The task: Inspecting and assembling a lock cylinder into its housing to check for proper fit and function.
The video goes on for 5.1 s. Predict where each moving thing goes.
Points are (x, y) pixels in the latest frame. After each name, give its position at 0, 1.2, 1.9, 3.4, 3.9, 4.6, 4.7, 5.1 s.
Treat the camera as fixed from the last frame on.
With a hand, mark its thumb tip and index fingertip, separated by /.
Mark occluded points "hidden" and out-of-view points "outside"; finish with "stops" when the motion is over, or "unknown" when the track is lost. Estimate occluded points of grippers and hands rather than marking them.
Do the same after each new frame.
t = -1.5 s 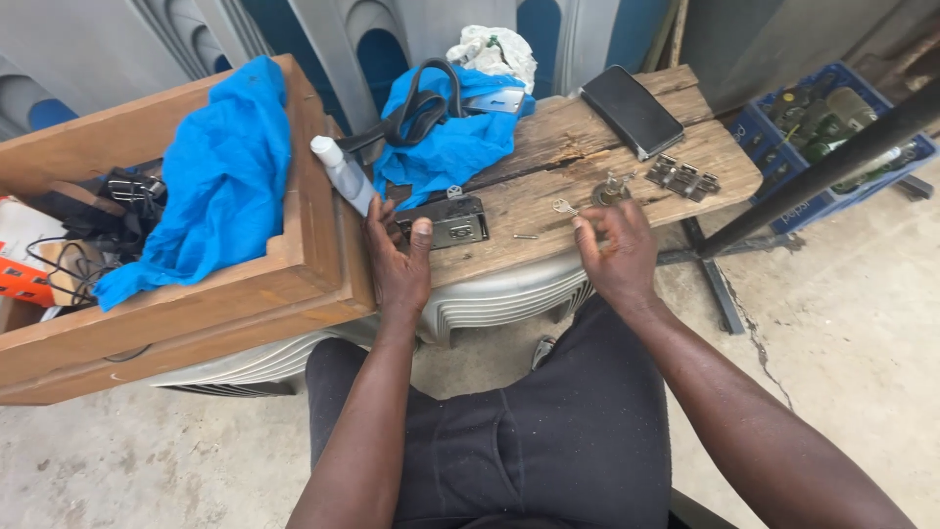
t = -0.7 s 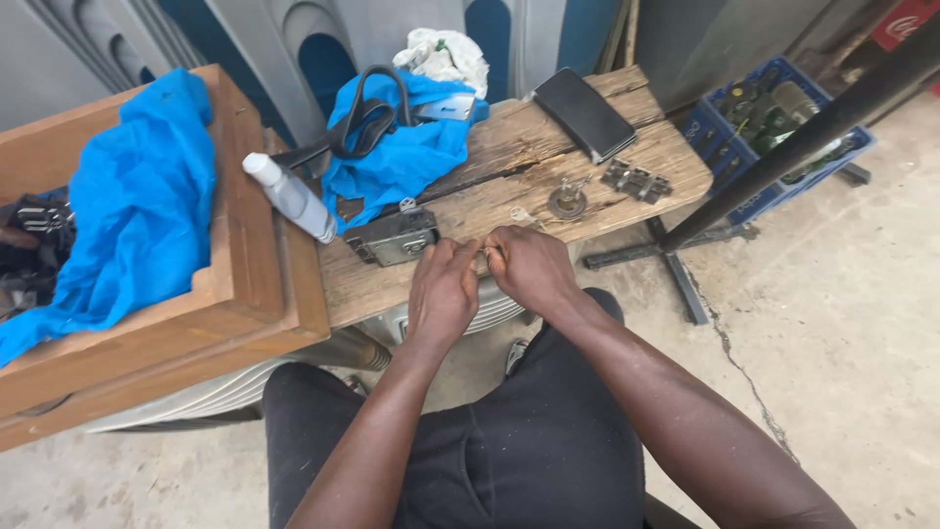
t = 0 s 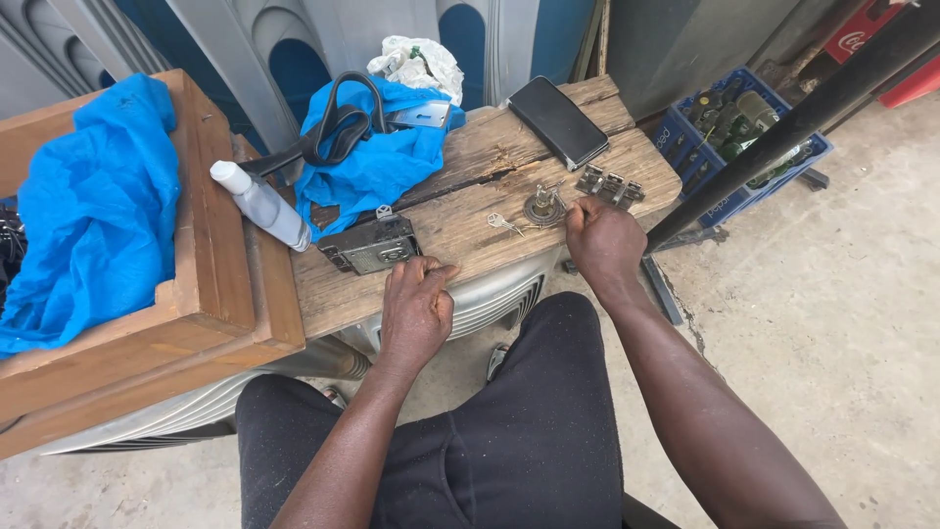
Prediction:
brass lock cylinder with round faceplate: (545, 206) (542, 206) (534, 197) (405, 289) (403, 295) (397, 285) (398, 287) (389, 294)
left hand: (439, 290)/(455, 277) (439, 293)/(454, 279) (472, 255)/(474, 233) (400, 306)/(390, 282) (392, 315)/(387, 296) (385, 309)/(384, 294) (388, 311)/(385, 297) (375, 311)/(364, 275)
right hand: (575, 211)/(571, 215) (538, 212)/(549, 192) (538, 188)/(538, 189) (419, 278)/(409, 272) (412, 269)/(408, 275) (420, 267)/(417, 264) (416, 272)/(412, 270) (404, 282)/(404, 280)

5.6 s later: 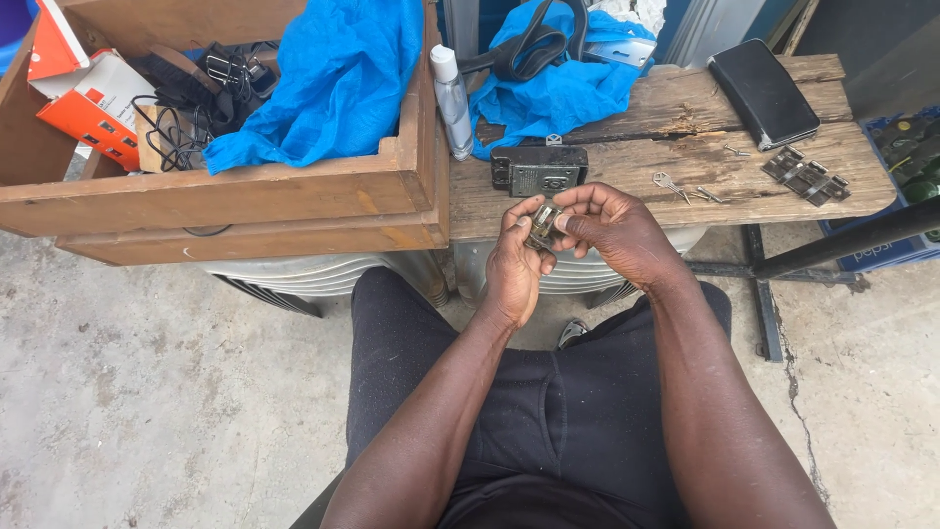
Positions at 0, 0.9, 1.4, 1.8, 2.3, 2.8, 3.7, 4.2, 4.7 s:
left hand: (524, 221)/(539, 199) (545, 218)/(536, 212) (524, 219)/(525, 216) (526, 225)/(526, 222) (524, 218)/(525, 215) (519, 219)/(519, 216) (566, 232)/(548, 202) (552, 239)/(543, 225) (558, 234)/(549, 221)
right hand: (560, 221)/(557, 201) (566, 211)/(564, 201) (566, 219)/(562, 215) (566, 224)/(563, 233) (557, 224)/(558, 240) (554, 223)/(554, 231) (573, 202)/(564, 207) (580, 205)/(569, 204) (575, 203)/(567, 193)

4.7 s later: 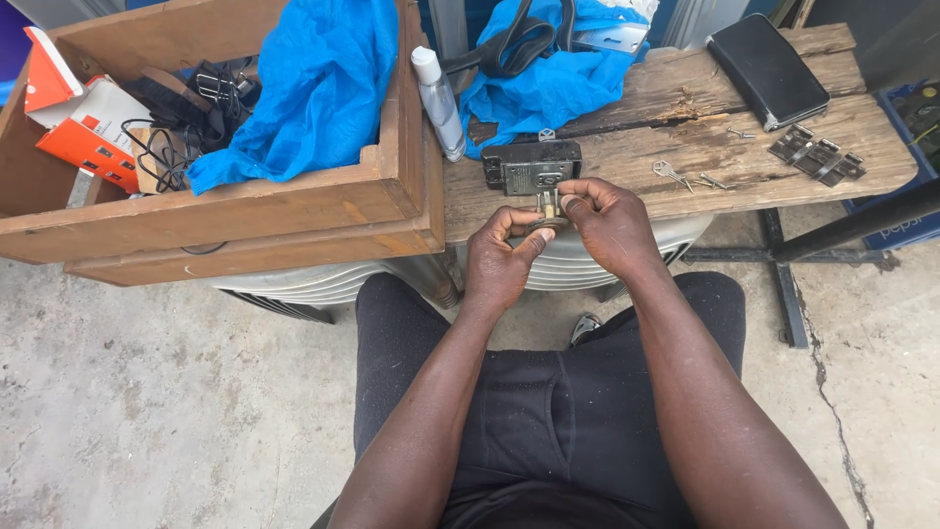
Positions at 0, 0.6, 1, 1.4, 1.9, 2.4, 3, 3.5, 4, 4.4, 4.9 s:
brass lock cylinder with round faceplate: (548, 210) (551, 213) (546, 213) (547, 214) (557, 226) (582, 219) (551, 197) (555, 187) (558, 193) (583, 197) (573, 198)
small silver key: (668, 172) (668, 172) (668, 172) (660, 164) (652, 156) (695, 103) (572, 201) (567, 213) (569, 217) (592, 227) (582, 223)
left hand: (551, 233)/(541, 220) (551, 226)/(541, 209) (548, 221)/(537, 203) (547, 214)/(544, 191) (559, 227)/(556, 204) (583, 223)/(578, 194) (549, 211)/(540, 177) (555, 216)/(553, 187) (548, 220)/(554, 199) (568, 222)/(573, 204) (560, 226)/(565, 209)
right hand: (569, 200)/(560, 190) (573, 201)/(566, 192) (622, 191)/(614, 185) (672, 173)/(661, 164) (661, 165)/(654, 153) (700, 104)/(701, 87) (583, 205)/(598, 204) (560, 223)/(573, 225) (570, 225)/(561, 246) (599, 227)/(598, 247) (573, 232)/(577, 253)

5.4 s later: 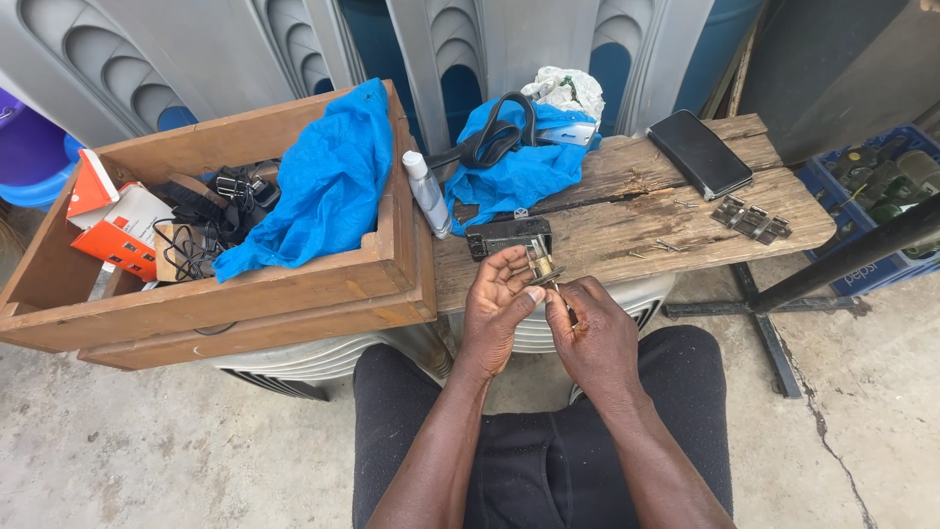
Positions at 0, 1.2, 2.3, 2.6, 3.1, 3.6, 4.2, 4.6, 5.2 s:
brass lock cylinder with round faceplate: (543, 267) (556, 270) (575, 253) (578, 255) (579, 245) (577, 257) (578, 263) (563, 276) (575, 269)
small silver key: (555, 288) hidden hidden hidden hidden (598, 262) (600, 269) (585, 277) (596, 271)
left hand: (537, 293)/(517, 251) (553, 292)/(525, 226) (594, 273)/(554, 204) (599, 277)/(568, 211) (577, 259)/(584, 242) (572, 254)/(579, 237) (568, 260)/(562, 256) (543, 263)/(544, 271) (556, 263)/(558, 269)
right hand: (552, 296)/(549, 304) (563, 289)/(555, 308) (581, 261)/(563, 261) (583, 262)/(570, 268) (582, 270)/(580, 281) (603, 270)/(599, 267) (609, 274)/(607, 268) (596, 279)/(594, 274) (601, 276)/(601, 271)

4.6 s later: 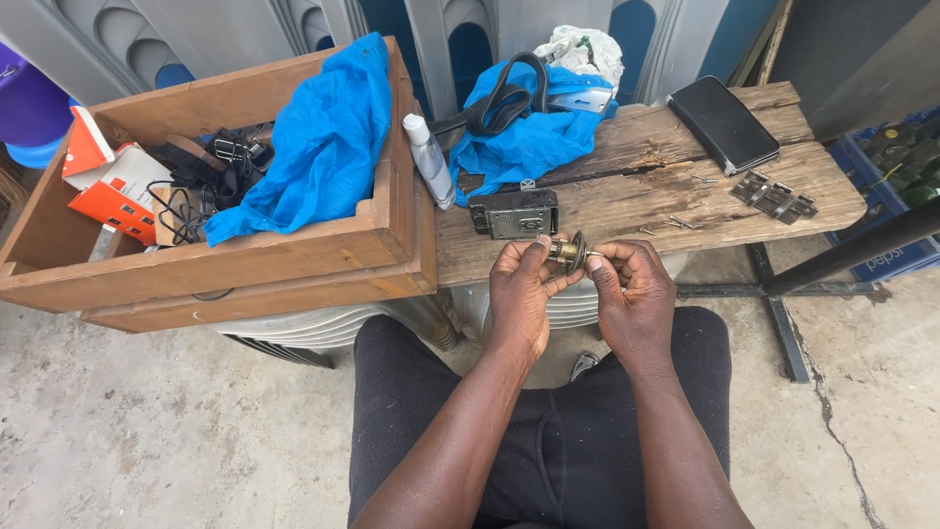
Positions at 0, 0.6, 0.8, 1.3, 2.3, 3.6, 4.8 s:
brass lock cylinder with round faceplate: (567, 253) (581, 246) (580, 244) (579, 238) (577, 233) stops
small silver key: (590, 254) (603, 249) (604, 247) (603, 234) (602, 226) (599, 229) (595, 229)
left hand: (547, 238)/(548, 247) (561, 239)/(563, 246) (550, 235)/(558, 245) (562, 232)/(567, 238) (543, 233)/(555, 239) stops
right hand: (602, 257)/(600, 252) (608, 254)/(608, 248) (608, 251)/(607, 244) (607, 239)/(609, 231) (605, 230)/(603, 219) stops

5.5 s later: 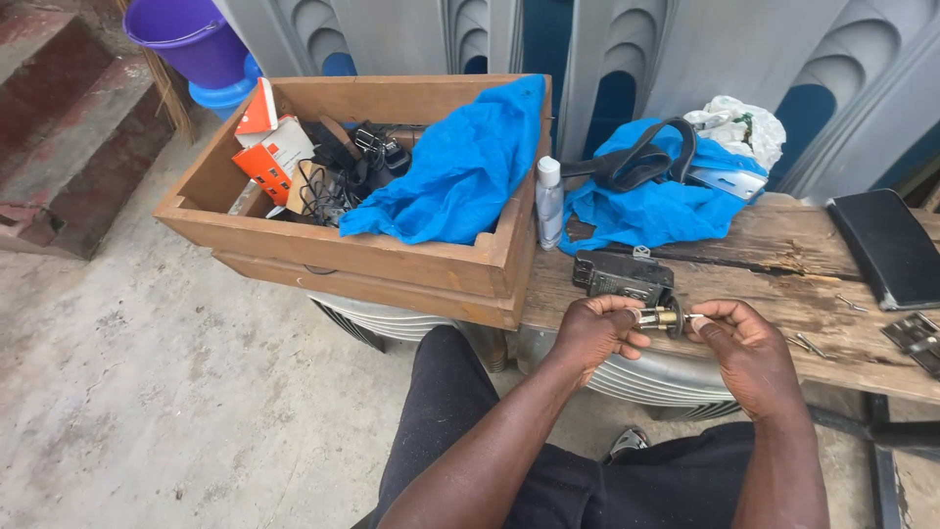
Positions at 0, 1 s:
left hand: (636, 314)/(643, 307) (637, 305)/(637, 288)

